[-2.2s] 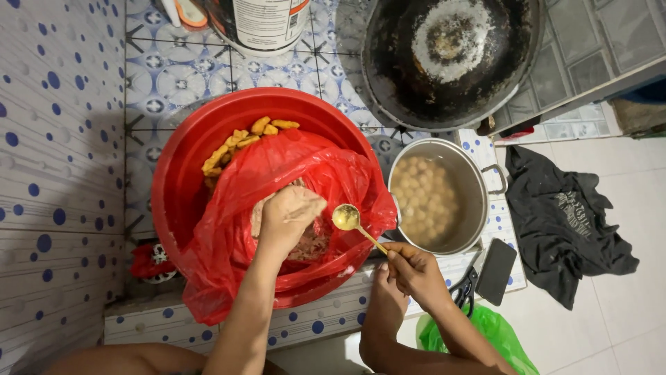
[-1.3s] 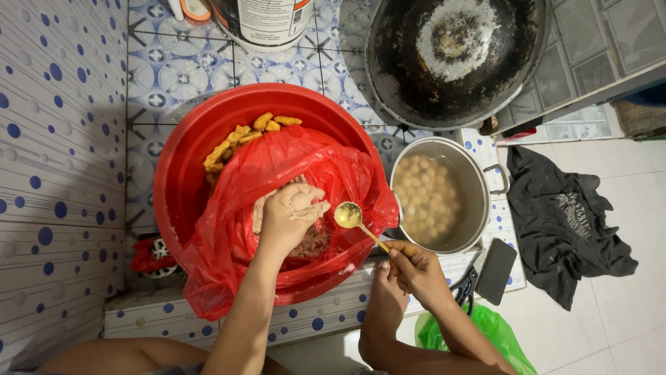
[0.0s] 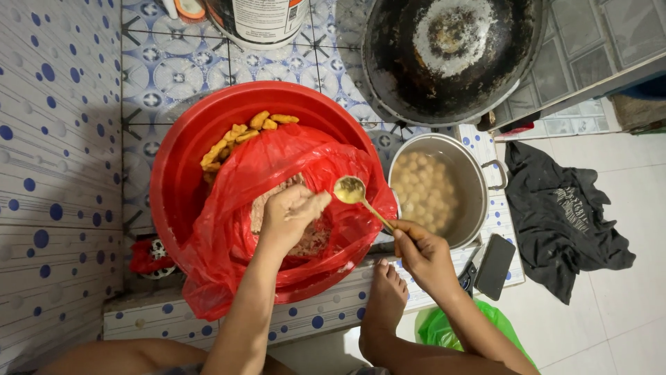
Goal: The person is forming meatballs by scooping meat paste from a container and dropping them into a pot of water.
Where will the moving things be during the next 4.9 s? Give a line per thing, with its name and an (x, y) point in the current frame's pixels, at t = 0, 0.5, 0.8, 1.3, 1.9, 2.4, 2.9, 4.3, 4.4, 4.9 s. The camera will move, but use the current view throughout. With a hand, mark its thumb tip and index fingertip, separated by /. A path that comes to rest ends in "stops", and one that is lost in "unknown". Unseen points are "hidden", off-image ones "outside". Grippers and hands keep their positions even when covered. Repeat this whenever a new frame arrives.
gold metal spoon: (364, 202) (339, 200) (332, 216) (402, 213) (461, 215) (342, 241) (329, 227) hidden hidden (416, 248)
handful of meat paste: (299, 199) (308, 214) (302, 214) (301, 216) (301, 214) (311, 208) (303, 211) (272, 214) (272, 218) (286, 278)
pale meatball: hidden (305, 205) (306, 209) (384, 192) hidden hidden hidden hidden hidden hidden
left hand: (323, 201)/(320, 204) (330, 215)/(323, 216) (323, 215)/(318, 214) (311, 219)/(308, 221) (311, 215)/(304, 220) (331, 214)/(323, 197) (311, 204)/(318, 207) (264, 192)/(270, 200) (281, 202)/(275, 198) (277, 239)/(292, 272)
right hand: (400, 233)/(390, 225) (377, 237)/(365, 221) (365, 243)/(352, 232) (425, 231)/(419, 233) (471, 239)/(467, 229) (375, 251)/(366, 252) (362, 232)/(354, 234) (562, 238)/(568, 233) outside (437, 286)/(434, 294)

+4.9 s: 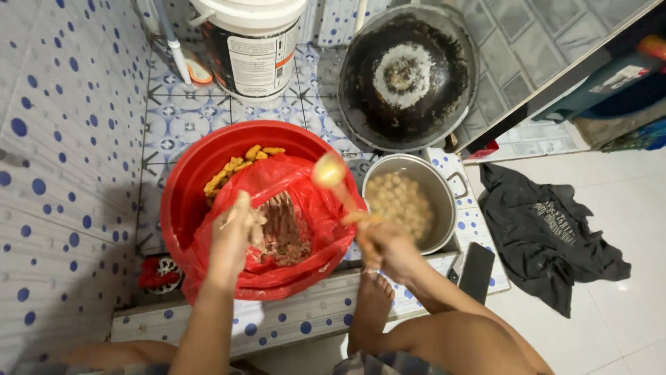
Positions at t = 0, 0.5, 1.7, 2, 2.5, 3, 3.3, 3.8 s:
gold metal spoon: (342, 193) (441, 194) (457, 135) (405, 136) (339, 151) (298, 168) (304, 197) (408, 184)
handful of meat paste: (252, 223) (238, 234) (256, 187) (256, 188) (274, 179) (277, 190) (278, 206) (268, 214)
pale meatball: hidden (225, 224) (245, 189) (249, 182) (262, 183) (273, 184) (287, 190) hidden
left hand: (242, 194)/(256, 219) (259, 225)/(248, 230) (284, 184)/(266, 170) (279, 184)/(267, 189) (295, 183)/(288, 176) (297, 189)/(291, 185) (286, 208)/(280, 210) (268, 219)/(276, 215)
right hand: (363, 219)/(362, 225) (448, 229)/(437, 213) (467, 170)/(454, 160) (418, 167)/(404, 160) (359, 179)/(353, 176) (329, 196)/(318, 175) (332, 211)/(323, 211) (413, 193)/(411, 189)

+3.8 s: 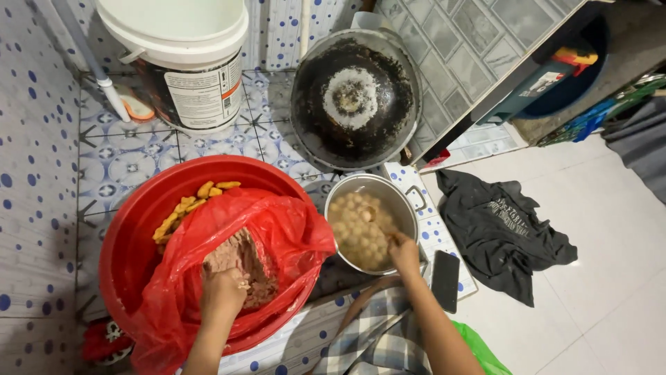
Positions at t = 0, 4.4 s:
handful of meat paste: (232, 281) (233, 258)
left hand: (233, 288)/(242, 281) (241, 239)/(249, 263)

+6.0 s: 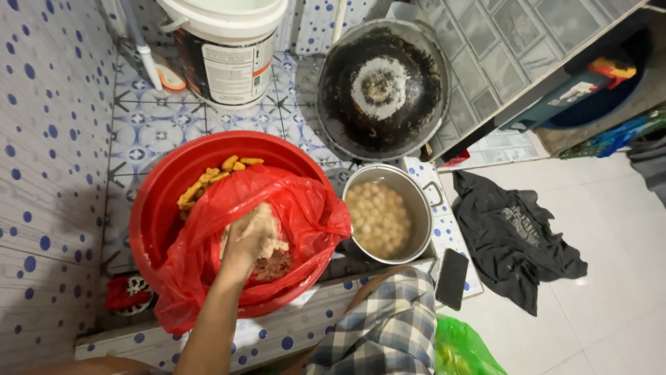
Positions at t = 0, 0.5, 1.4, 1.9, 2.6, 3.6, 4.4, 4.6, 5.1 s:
gold metal spoon: hidden (415, 247) (368, 251) (311, 225) (293, 243) (370, 213) (321, 262) (313, 272) (303, 256)
handful of meat paste: (262, 227) (269, 236) (272, 238) (270, 232) (268, 241) (264, 247) (278, 238) (293, 249) (250, 243)
pale meatball: (264, 224) (265, 227) (269, 230) (272, 232) (275, 236) hidden hidden hidden hidden
left hand: (266, 210)/(272, 238) (289, 233)/(279, 236) (290, 235)/(283, 234) (292, 236)/(284, 223) (278, 245)/(271, 242) (276, 249)/(271, 250) (290, 244)/(284, 237) (303, 261)/(310, 238) (241, 228)/(251, 224)
right hand: (513, 347)/(525, 368) (403, 280)/(382, 288) (387, 275)/(371, 290) (338, 255)/(336, 246) (316, 265)/(309, 259) (378, 223)/(376, 219) (346, 282)/(334, 274) (333, 283)/(325, 282) (329, 276)/(319, 269)

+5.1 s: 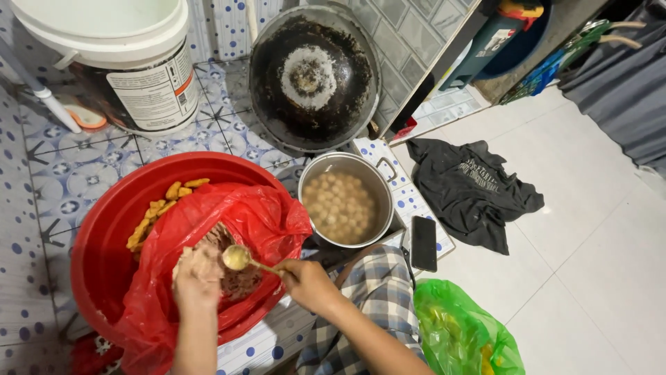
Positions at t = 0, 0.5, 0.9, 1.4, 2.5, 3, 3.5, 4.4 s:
handful of meat paste: (201, 265) (194, 263) (183, 256) (142, 263) (185, 251) (190, 251) (195, 247) (202, 245)
pale meatball: hidden (180, 255) (164, 256) (138, 257) hidden (186, 245) hidden hidden
left hand: (187, 251)/(197, 244) (210, 253)/(199, 250) (186, 238)/(193, 242) (172, 243)/(155, 261) (209, 241)/(205, 242) (216, 239)/(186, 260) (213, 244)/(208, 227) (222, 249)/(214, 235)

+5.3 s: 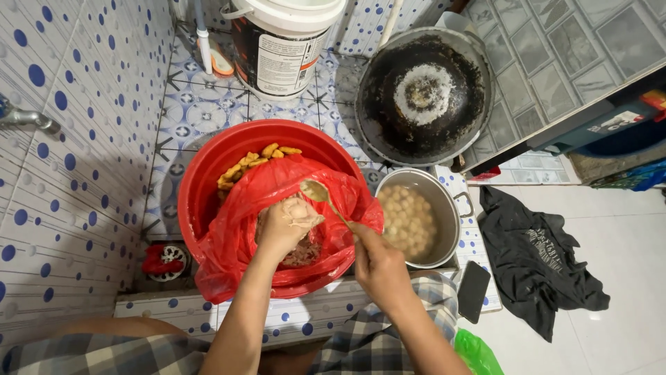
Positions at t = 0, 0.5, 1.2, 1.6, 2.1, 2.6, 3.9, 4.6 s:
gold metal spoon: (332, 206) (321, 228) (408, 215) (406, 209) (332, 260) (327, 252) (413, 231) (435, 225)
handful of meat paste: (298, 214) (293, 223) (285, 232) (285, 233) (297, 219) (300, 224) (285, 218) (296, 220)
pale meatball: (298, 209) (299, 217) (399, 201) hidden hidden hidden hidden hidden
left hand: (316, 223)/(310, 216) (309, 227)/(301, 223) (296, 236)/(293, 231) (297, 237)/(293, 235) (317, 221)/(309, 223) (310, 223)/(315, 228) (302, 206)/(295, 210) (311, 207)/(305, 207)
right hand: (358, 241)/(346, 226) (342, 256)/(335, 243) (416, 231)/(412, 227) (410, 221)/(408, 214) (352, 278)/(344, 275) (350, 269)/(339, 264) (421, 254)/(419, 246) (429, 250)/(429, 237)

